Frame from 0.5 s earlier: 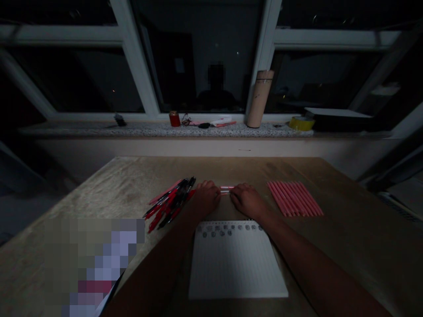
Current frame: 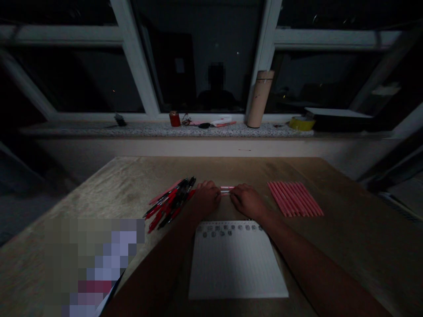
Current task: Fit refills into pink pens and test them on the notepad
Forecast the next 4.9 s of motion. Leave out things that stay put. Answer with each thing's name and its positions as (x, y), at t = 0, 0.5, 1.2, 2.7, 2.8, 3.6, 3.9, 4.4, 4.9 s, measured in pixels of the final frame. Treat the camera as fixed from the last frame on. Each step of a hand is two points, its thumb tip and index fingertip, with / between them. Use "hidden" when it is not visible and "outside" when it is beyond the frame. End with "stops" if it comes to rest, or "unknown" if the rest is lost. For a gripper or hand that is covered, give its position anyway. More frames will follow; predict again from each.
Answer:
left hand: (221, 195)/(219, 196) (222, 195)/(221, 196) (225, 193)/(223, 193) (216, 188)/(216, 188) (217, 188)/(216, 188) (227, 189)/(226, 189) (226, 187)/(226, 188) stops
right hand: (232, 197)/(230, 195) (231, 198)/(229, 197) (231, 194)/(231, 195) (234, 194)/(233, 190) (234, 194)/(233, 190) (236, 192)/(232, 189) (235, 190)/(230, 187) (233, 192)/(228, 188) (233, 190)/(229, 185)

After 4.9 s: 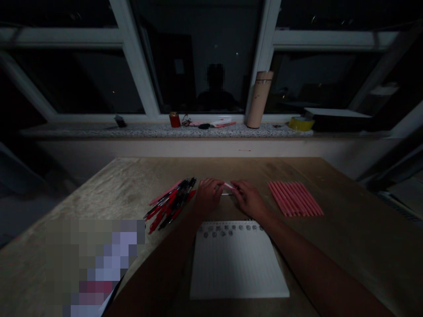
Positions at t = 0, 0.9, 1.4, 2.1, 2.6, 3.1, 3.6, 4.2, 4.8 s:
pink pen barrel: (229, 186) (236, 187) (234, 189) (234, 189) (226, 186) (218, 180) (218, 179) (223, 186) (227, 191)
thin white pen refill: (225, 195) (225, 195) (225, 195) (225, 195) (225, 195) (225, 197) (225, 195) (245, 182) (245, 181)
left hand: (223, 187)/(224, 186) (223, 188)/(223, 185) (222, 188)/(223, 186) (223, 189)/(224, 187) (226, 189)/(226, 189) (218, 185)/(218, 184) (219, 184)/(219, 185) (224, 188)/(223, 186) (229, 193)/(228, 192)
right hand: (234, 190)/(229, 185) (238, 187)/(238, 179) (235, 190)/(234, 185) (237, 187)/(237, 181) (234, 191)/(232, 182) (236, 200)/(234, 200) (235, 199)/(233, 199) (244, 185)/(238, 182) (242, 188)/(242, 182)

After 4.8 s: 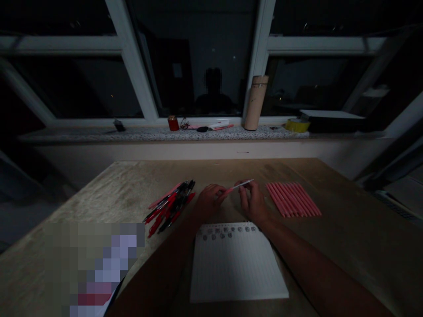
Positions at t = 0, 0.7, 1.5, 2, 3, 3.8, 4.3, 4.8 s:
pink pen barrel: (226, 193) (230, 193) (235, 191) stops
left hand: (228, 195)/(227, 194) (230, 198)/(230, 195) (218, 196)/(219, 197) (215, 200)/(218, 197) (213, 197)/(217, 199) (217, 195)/(221, 192) (221, 202)/(223, 197) (221, 197)/(221, 198)
right hand: (241, 189)/(241, 184) (232, 194)/(230, 191) (235, 191)/(233, 188) (234, 193)/(232, 189) stops

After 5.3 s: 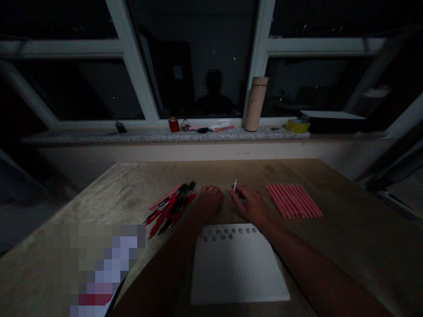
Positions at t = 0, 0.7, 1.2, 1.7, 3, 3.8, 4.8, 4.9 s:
thin white pen refill: (235, 185) (231, 186) (228, 187) (229, 188) (225, 187) (227, 189) hidden hidden
pink pen tip section: hidden hidden hidden hidden (212, 172) (220, 177) (225, 182) (224, 181)
left hand: (222, 198)/(221, 198) (222, 177)/(221, 176) (223, 176)/(223, 175) (227, 184)/(224, 175) (213, 170)/(210, 170) (224, 178)/(221, 178) (229, 186)/(229, 187) (227, 185)/(229, 186)
right hand: (233, 195)/(231, 191) (233, 196)/(229, 192) (232, 197)/(228, 194) (233, 197)/(228, 194) (230, 197)/(229, 194) (230, 197)/(230, 193) (233, 199)/(235, 202) (234, 199)/(234, 202)

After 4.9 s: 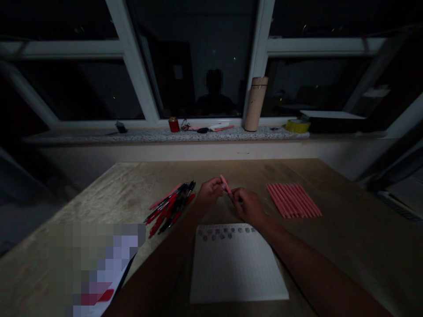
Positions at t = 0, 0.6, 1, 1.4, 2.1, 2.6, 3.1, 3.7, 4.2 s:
pink pen barrel: (231, 194) (224, 187) (225, 187) (227, 186) (228, 186) (227, 186) (228, 186) (230, 186) (231, 186)
pink pen tip section: (224, 180) (205, 180) (206, 181) (208, 182) (208, 182) (208, 182) (208, 182) (210, 182) (213, 183)
left hand: (227, 185)/(228, 186) (207, 178)/(205, 181) (210, 181)/(206, 183) (211, 182)/(208, 183) (211, 182)/(209, 183) (210, 182)/(208, 183) (211, 182)/(210, 184) (212, 183)/(211, 184) (208, 180)/(212, 184)
right hand: (233, 199)/(234, 202) (235, 192)/(234, 191) (236, 190)/(235, 192) (241, 185)/(240, 198) (242, 185)/(239, 200) (238, 188)/(238, 195) (240, 187)/(239, 197) (235, 190)/(235, 186) (236, 190)/(234, 187)

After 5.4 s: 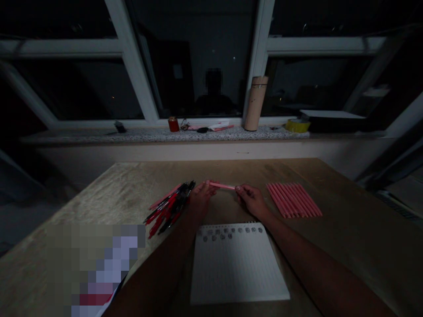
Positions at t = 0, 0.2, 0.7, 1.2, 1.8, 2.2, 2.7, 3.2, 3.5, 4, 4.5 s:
pink pen barrel: (228, 188) (236, 184) (251, 196) (251, 200) (250, 201) (251, 200) (249, 194) (265, 212) (265, 216) (258, 220) (262, 216)
pink pen tip section: (213, 183) (221, 186) (240, 208) (242, 211) (242, 211) (242, 210) (240, 207) (244, 221) (251, 224) stops
left hand: (210, 181)/(213, 183) (217, 185)/(219, 187) (233, 202)/(232, 198) (233, 204)/(231, 201) (232, 203)/(232, 205) (237, 209)/(235, 214) (239, 215)/(237, 216) (242, 220)/(235, 222) (238, 218)/(234, 220) stops
right hand: (238, 187)/(239, 198) (246, 180)/(245, 189) (258, 179)/(258, 188) (258, 184)/(262, 192) (259, 183)/(262, 192) (260, 183)/(263, 192) (239, 190)/(242, 203) (240, 216)/(244, 222) (238, 226)/(250, 231) stops

